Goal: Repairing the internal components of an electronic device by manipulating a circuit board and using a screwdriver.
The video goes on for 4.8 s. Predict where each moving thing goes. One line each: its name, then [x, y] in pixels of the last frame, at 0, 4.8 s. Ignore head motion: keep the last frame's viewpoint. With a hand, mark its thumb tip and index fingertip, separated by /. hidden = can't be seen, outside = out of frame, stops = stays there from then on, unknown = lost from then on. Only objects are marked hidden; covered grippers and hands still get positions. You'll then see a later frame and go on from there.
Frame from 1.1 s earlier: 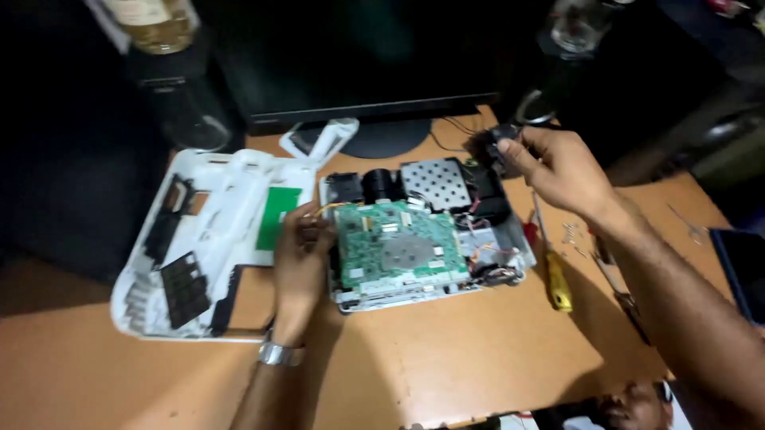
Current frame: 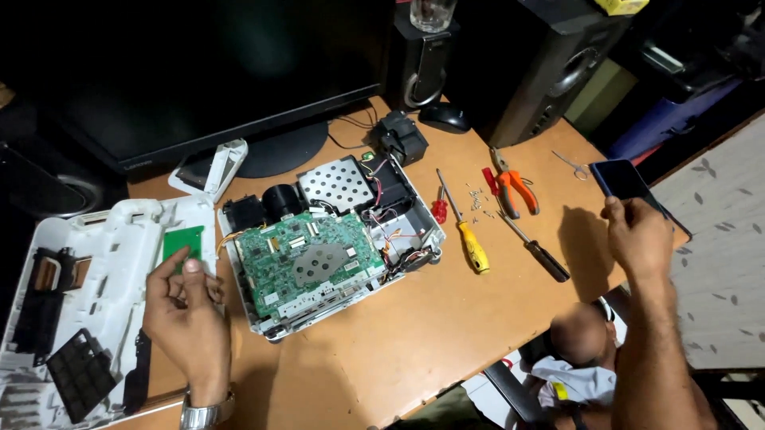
left hand: [189, 262]/[187, 252] outside
right hand: [611, 200]/[605, 218] [383, 339]/[407, 340]

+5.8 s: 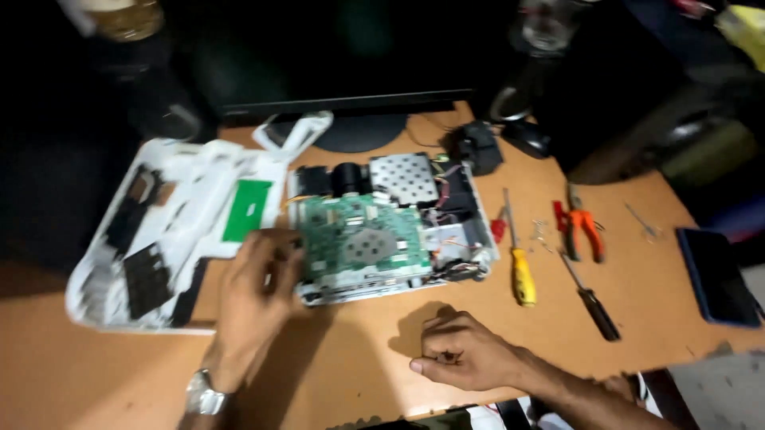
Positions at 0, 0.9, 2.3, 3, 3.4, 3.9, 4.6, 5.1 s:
small red screwdriver: [561, 221] [561, 221] hidden [456, 244] [362, 282] [353, 299] [363, 279] [338, 250]
left hand: [295, 256]/[295, 258] [277, 251]/[277, 241] [264, 254]/[273, 249] [281, 248]/[285, 232] [321, 254]/[337, 243] [333, 255]/[336, 242] [276, 223]/[285, 246] [297, 222]/[334, 199]
right hand: [412, 361]/[452, 361] [577, 286]/[579, 319] [555, 202]/[557, 209] [470, 256]/[482, 252] [373, 312]/[383, 301] [357, 335]/[372, 298] [368, 297]/[369, 280] [348, 262]/[346, 252]

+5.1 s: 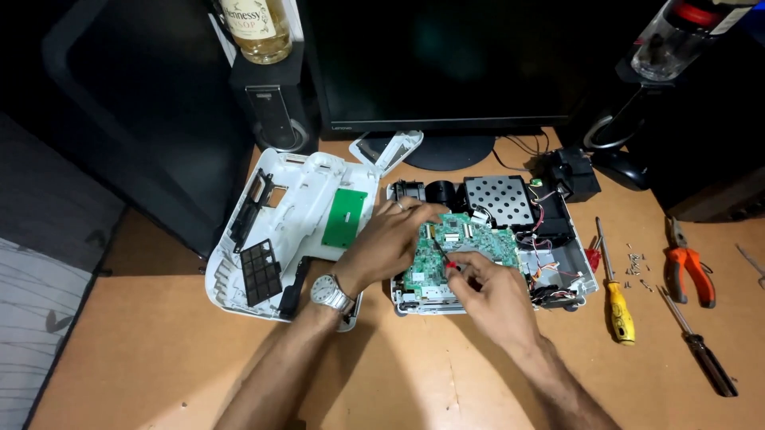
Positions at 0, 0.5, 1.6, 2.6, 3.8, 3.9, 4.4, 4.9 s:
small red screwdriver: [448, 262] [447, 255] [443, 258] [440, 258] [440, 259] [455, 266] [514, 238] [490, 237]
left hand: [409, 231]/[447, 213] [407, 235]/[443, 218] [416, 237]/[450, 229] [423, 237]/[456, 231] [406, 244]/[453, 222] [409, 240]/[448, 217] [442, 240]/[443, 239] [450, 239]/[443, 241]
right hand: [454, 274]/[448, 264] [458, 267]/[446, 260] [445, 274]/[441, 265] [444, 270]/[443, 262] [449, 277]/[448, 267] [463, 279]/[457, 268] [508, 243]/[504, 236] [489, 239]/[494, 235]

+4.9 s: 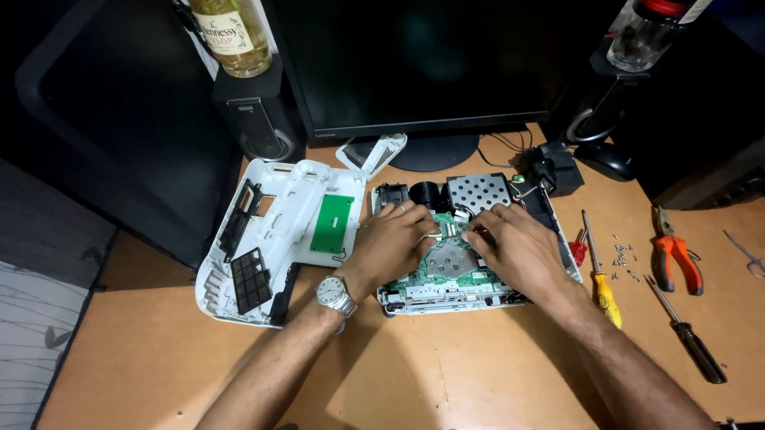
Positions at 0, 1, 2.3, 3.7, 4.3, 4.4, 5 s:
small red screwdriver: [471, 235] [470, 230] [479, 259] [470, 261] [501, 229] [501, 226] [501, 204]
left hand: [432, 240]/[426, 242] [433, 235]/[433, 238] [426, 233]/[450, 234] [427, 235]/[456, 226] [420, 223]/[446, 214] [432, 220]/[447, 217] [439, 216]/[450, 206]
right hand: [469, 237]/[475, 233] [467, 234]/[472, 237] [476, 268]/[477, 260] [468, 267]/[476, 262] [499, 241]/[508, 236] [502, 238]/[500, 224] [496, 214]/[494, 212]

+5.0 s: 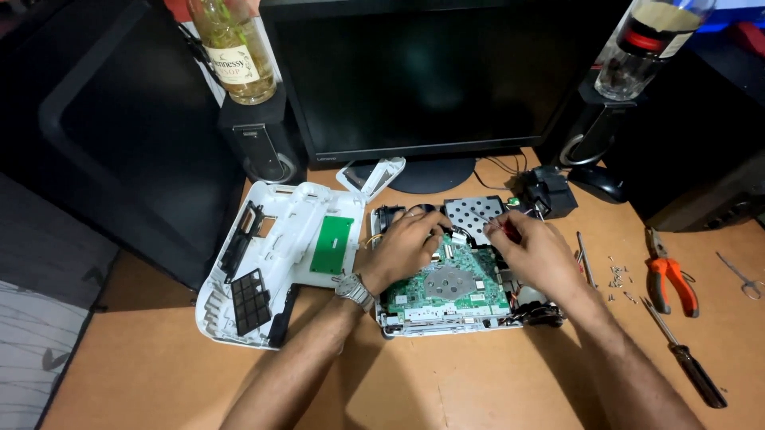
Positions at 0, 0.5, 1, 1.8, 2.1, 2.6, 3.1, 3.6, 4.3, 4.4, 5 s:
left hand: [437, 238]/[449, 228] [439, 238]/[448, 233] [439, 238]/[447, 234] [441, 242]/[449, 243] [444, 254]/[450, 247] [445, 256]/[450, 245] [440, 250]/[451, 243] [449, 259]/[453, 247] [450, 258]/[446, 244] [450, 258]/[447, 244] [445, 262]/[443, 249]
right hand: [492, 237]/[491, 235] [501, 236]/[497, 238] [485, 241]/[486, 242] [472, 240]/[485, 242] [475, 241]/[489, 243] [476, 240]/[488, 243] [478, 238]/[482, 234] [473, 241]/[485, 244] [474, 243]/[487, 245] [474, 243]/[487, 244] [492, 229]/[499, 233]

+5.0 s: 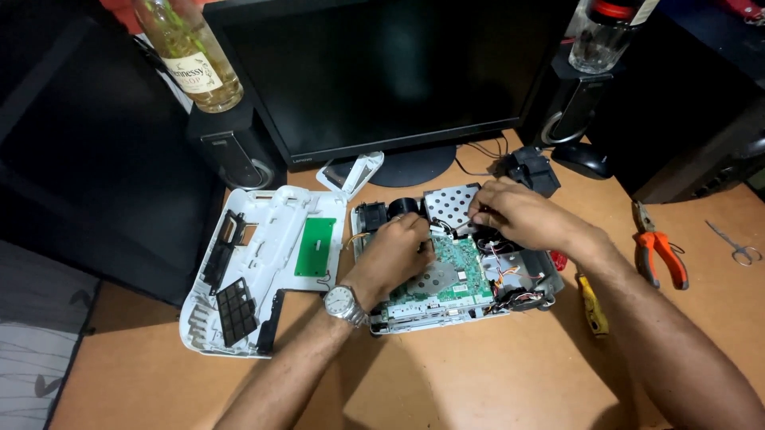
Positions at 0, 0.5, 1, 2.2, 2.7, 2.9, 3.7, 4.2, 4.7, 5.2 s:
small red screwdriver: hidden [504, 201] [569, 213] hidden hidden hidden [552, 248] [552, 248] hidden hidden
left hand: [426, 255]/[423, 243] [399, 232]/[411, 226] [405, 255]/[420, 246] [354, 245]/[362, 227] [361, 233]/[376, 220] [359, 231]/[377, 216] [371, 255]/[385, 225] [385, 267]/[386, 226] [386, 268]/[385, 228] [392, 274]/[387, 232]
right hand: [468, 219]/[477, 222] [494, 205]/[497, 209] [567, 221]/[563, 205] [576, 242]/[578, 243] [570, 236]/[574, 242] [572, 227]/[574, 228] [443, 236]/[433, 223] [450, 258]/[441, 227] [481, 229]/[471, 216] [490, 239]/[485, 232]

